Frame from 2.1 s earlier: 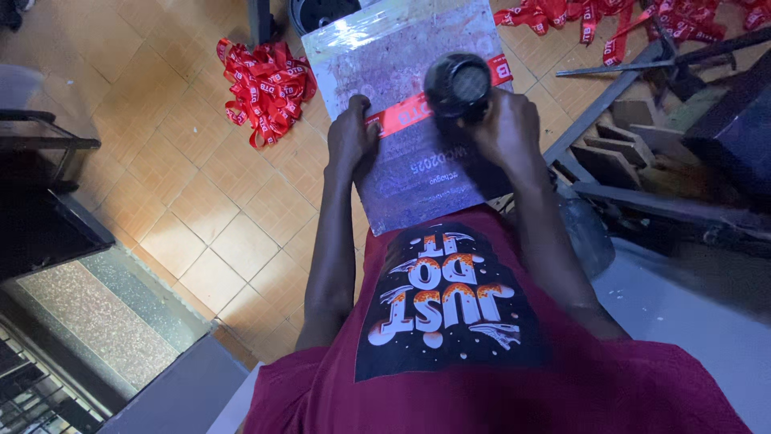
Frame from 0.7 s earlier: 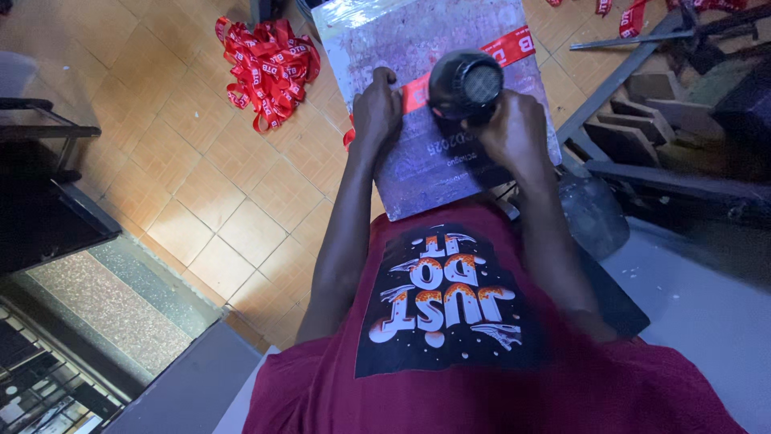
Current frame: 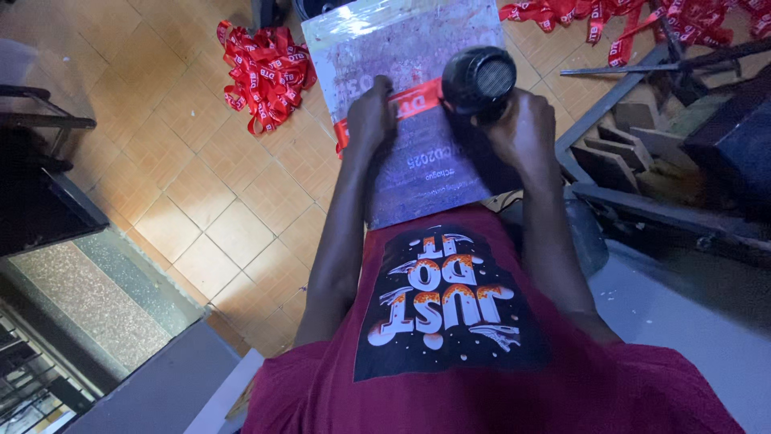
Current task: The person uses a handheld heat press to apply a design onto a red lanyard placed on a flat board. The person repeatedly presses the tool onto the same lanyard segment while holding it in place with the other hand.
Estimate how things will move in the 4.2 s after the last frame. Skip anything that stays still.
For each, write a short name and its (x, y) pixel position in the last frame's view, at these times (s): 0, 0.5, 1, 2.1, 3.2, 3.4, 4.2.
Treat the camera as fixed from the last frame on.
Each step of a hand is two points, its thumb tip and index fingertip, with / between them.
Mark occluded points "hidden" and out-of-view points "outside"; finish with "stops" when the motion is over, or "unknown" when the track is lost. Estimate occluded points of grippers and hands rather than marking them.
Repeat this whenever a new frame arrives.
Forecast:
black handheld hot-air dryer: (479, 82) (417, 98) (446, 91) (428, 113) (447, 89) (423, 102) (424, 109)
red lanyard with white lettering: (426, 96) (446, 88) (411, 107) (397, 111) (413, 107) (392, 115) (395, 112)
left hand: (396, 101)/(389, 88) (377, 118)/(368, 98) (374, 119)/(367, 99) (373, 113)/(366, 95) (369, 126)/(360, 108) (381, 119)/(373, 103) (379, 113)/(372, 103)
right hand: (473, 117)/(496, 107) (434, 126)/(442, 113) (450, 122)/(466, 112) (436, 146)/(449, 130) (449, 120)/(463, 108) (431, 131)/(445, 116) (435, 142)/(448, 129)

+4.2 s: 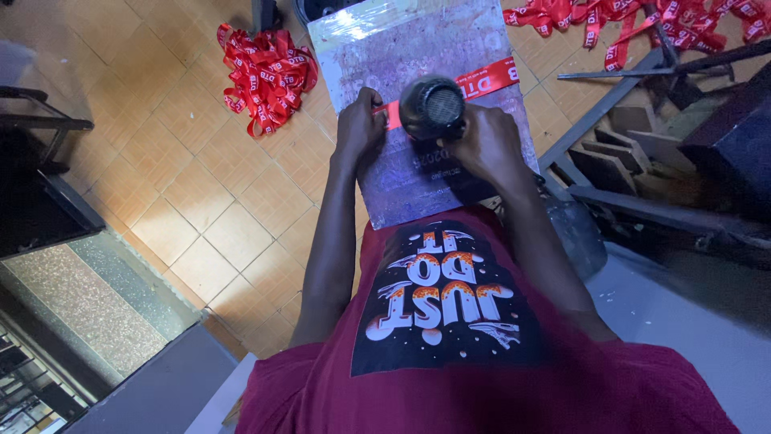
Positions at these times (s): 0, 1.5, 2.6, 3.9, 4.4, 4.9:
black handheld hot-air dryer: (432, 108) (479, 84) (447, 103) (475, 88) (460, 88) (458, 93)
red lanyard with white lettering: (400, 112) (430, 100) (412, 113) (429, 106) (420, 108) (418, 110)
left hand: (384, 114)/(377, 103) (376, 114)/(367, 98) (379, 117)/(372, 99) (409, 107)/(404, 84) (360, 119)/(357, 103) (353, 125)/(352, 108)
right hand: (443, 141)/(455, 128) (476, 115)/(495, 107) (452, 133)/(467, 121) (471, 121)/(493, 112) (458, 122)/(482, 111) (458, 122)/(479, 114)

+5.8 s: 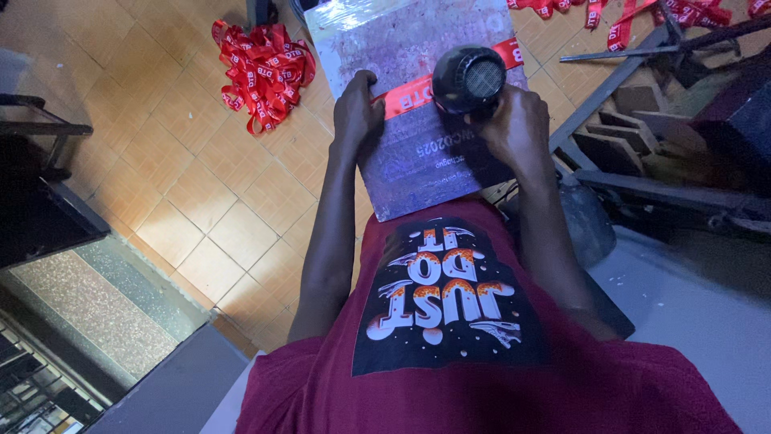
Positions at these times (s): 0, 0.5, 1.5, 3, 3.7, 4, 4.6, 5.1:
black handheld hot-air dryer: (470, 81) (449, 91) (500, 58) (451, 71) (446, 90) (478, 73) (469, 69) (471, 73)
left hand: (378, 103)/(373, 81) (378, 101)/(373, 81) (393, 93)/(388, 68) (381, 99)/(373, 70) (382, 100)/(375, 72) (398, 96)/(390, 64) (365, 110)/(352, 86) (382, 98)/(376, 77)
right hand: (467, 118)/(486, 104) (455, 119)/(473, 112) (494, 96)/(518, 86) (460, 98)/(474, 87) (454, 119)/(469, 107) (477, 105)/(497, 96) (474, 102)/(491, 96) (470, 103)/(494, 94)

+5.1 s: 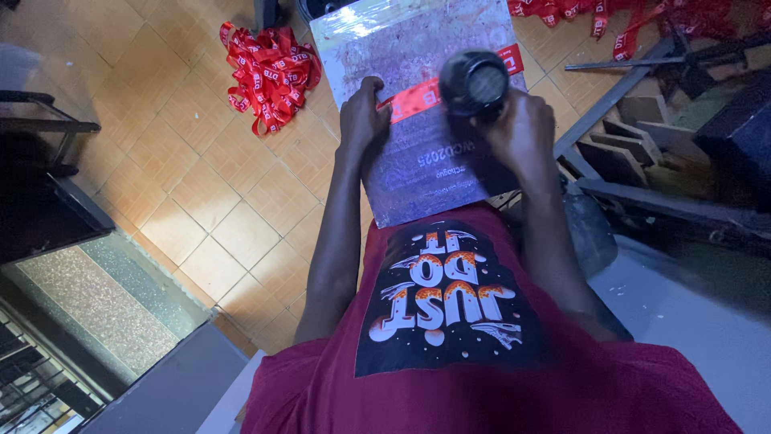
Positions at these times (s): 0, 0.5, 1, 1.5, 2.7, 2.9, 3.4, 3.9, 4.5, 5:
black handheld hot-air dryer: (475, 86) (449, 98) (478, 67) (489, 68) (444, 91) (465, 82) (441, 97) (494, 77) (484, 57) (437, 82)
red lanyard with white lettering: (430, 95) (413, 101) (431, 96) (432, 94) (410, 101) (426, 96) (407, 101) (430, 91) (429, 91) (404, 102)
right hand: (472, 116)/(497, 107) (453, 132)/(469, 116) (472, 101)/(496, 96) (486, 105)/(509, 86) (451, 122)/(467, 109) (466, 113)/(485, 103) (447, 126)/(466, 116) (487, 111)/(508, 103) (488, 87)/(507, 84) (443, 109)/(462, 99)

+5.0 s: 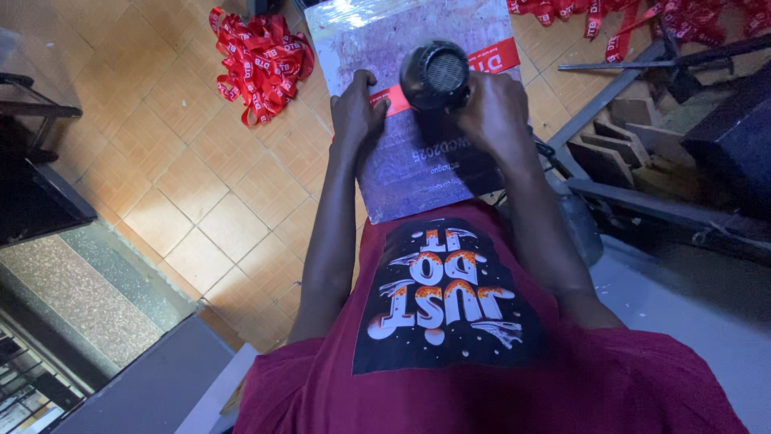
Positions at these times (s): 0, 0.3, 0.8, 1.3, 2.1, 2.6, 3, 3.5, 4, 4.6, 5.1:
black handheld hot-air dryer: (436, 77) (465, 76) (472, 67) (446, 78) (437, 93) (438, 91) (472, 77) (441, 73) (457, 73) (436, 84) (474, 80)
red lanyard with white lettering: (401, 96) (423, 91) (427, 89) (410, 95) (402, 98) (401, 97) (426, 88) (406, 96) (419, 92) (399, 100) (425, 89)
left hand: (385, 103)/(373, 83) (384, 101)/(372, 86) (374, 101)/(370, 88) (399, 98)/(392, 75) (379, 100)/(376, 86) (377, 100)/(375, 85) (381, 98)/(376, 85) (381, 101)/(376, 85) (407, 96)/(401, 73) (381, 99)/(373, 85) (381, 94)/(373, 84)
right hand: (441, 105)/(461, 95) (468, 102)/(488, 98) (476, 96)/(493, 90) (455, 101)/(469, 96) (447, 117)/(461, 114) (443, 117)/(462, 113) (484, 107)/(493, 102) (449, 101)/(465, 93) (463, 104)/(480, 94) (448, 111)/(460, 104) (479, 107)/(497, 105)

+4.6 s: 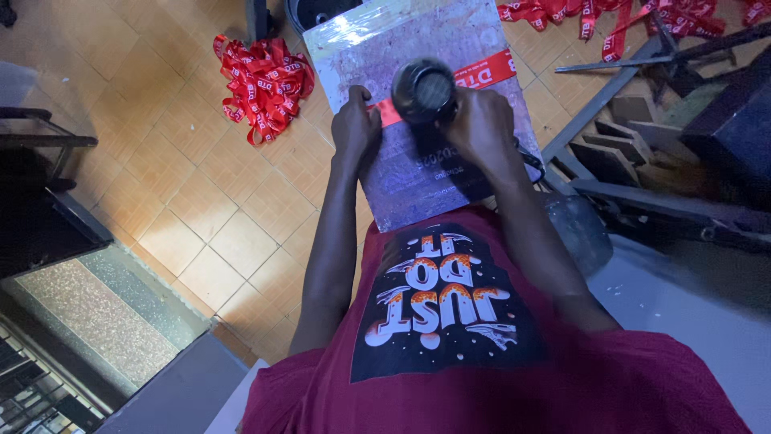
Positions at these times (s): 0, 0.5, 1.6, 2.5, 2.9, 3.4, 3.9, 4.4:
black handheld hot-air dryer: (425, 93) (462, 86) (454, 79) (470, 71) (432, 88) (437, 81) (451, 77) (448, 91)
red lanyard with white lettering: (393, 110) (417, 98) (413, 99) (420, 97) (399, 105) (404, 104) (414, 98) (413, 100)
left hand: (375, 110)/(367, 97) (374, 105)/(367, 96) (373, 108)/(366, 96) (346, 122)/(337, 105) (377, 109)/(374, 92) (371, 110)/(365, 96) stops
right hand: (438, 118)/(450, 111) (470, 113)/(488, 109) (459, 109)/(483, 99) (488, 99)/(492, 93) (452, 113)/(458, 102) (444, 106)/(462, 101) (463, 105)/(476, 99) (467, 116)/(473, 109)

